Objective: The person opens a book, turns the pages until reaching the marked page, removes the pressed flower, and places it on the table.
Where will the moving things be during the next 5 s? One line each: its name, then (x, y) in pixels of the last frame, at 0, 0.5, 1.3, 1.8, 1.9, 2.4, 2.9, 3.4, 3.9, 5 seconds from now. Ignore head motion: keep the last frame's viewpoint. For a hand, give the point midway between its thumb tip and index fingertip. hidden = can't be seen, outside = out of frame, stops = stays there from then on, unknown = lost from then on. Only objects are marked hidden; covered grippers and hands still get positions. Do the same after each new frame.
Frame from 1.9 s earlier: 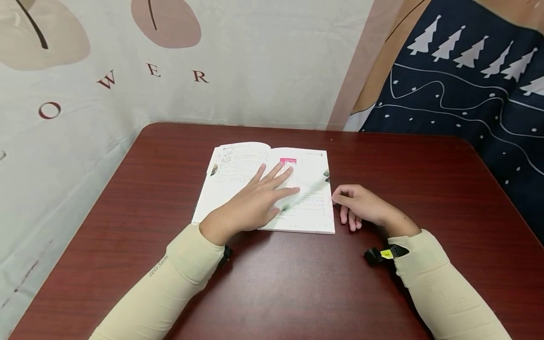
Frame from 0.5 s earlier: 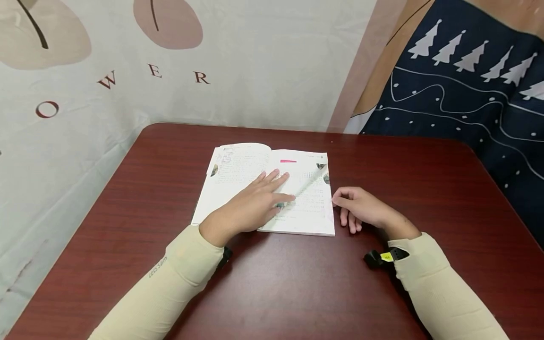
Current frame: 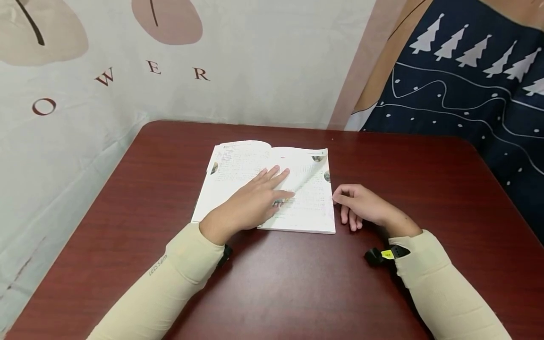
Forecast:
left hand: (278, 201) (277, 196) (275, 193) (273, 193) (273, 193) (270, 192) (267, 190) (263, 192) (263, 193) (278, 203)

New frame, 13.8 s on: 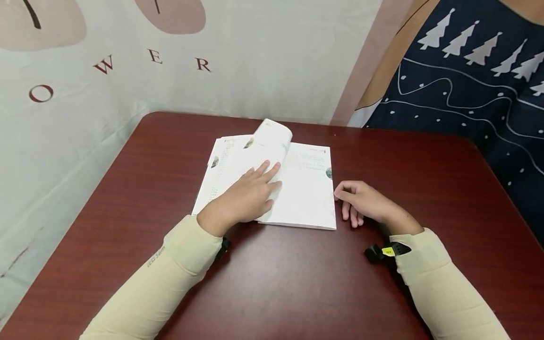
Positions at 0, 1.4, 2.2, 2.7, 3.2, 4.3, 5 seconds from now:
left hand: (269, 192) (267, 191) (276, 204) (273, 205) unknown

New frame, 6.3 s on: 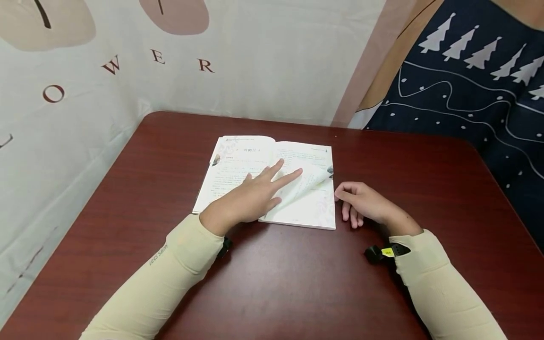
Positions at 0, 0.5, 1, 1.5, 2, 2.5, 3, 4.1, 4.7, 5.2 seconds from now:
left hand: (283, 186) (285, 196) (281, 188) (278, 192) (276, 190) (272, 189) (268, 188) (265, 189) (274, 195) (280, 204)

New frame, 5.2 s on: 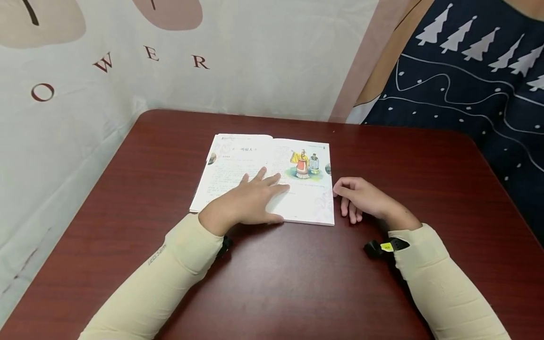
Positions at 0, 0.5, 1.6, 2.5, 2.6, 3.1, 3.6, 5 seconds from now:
left hand: (280, 203) (279, 206) (280, 202) (278, 197) (278, 195) (275, 189) (276, 171) (271, 191)

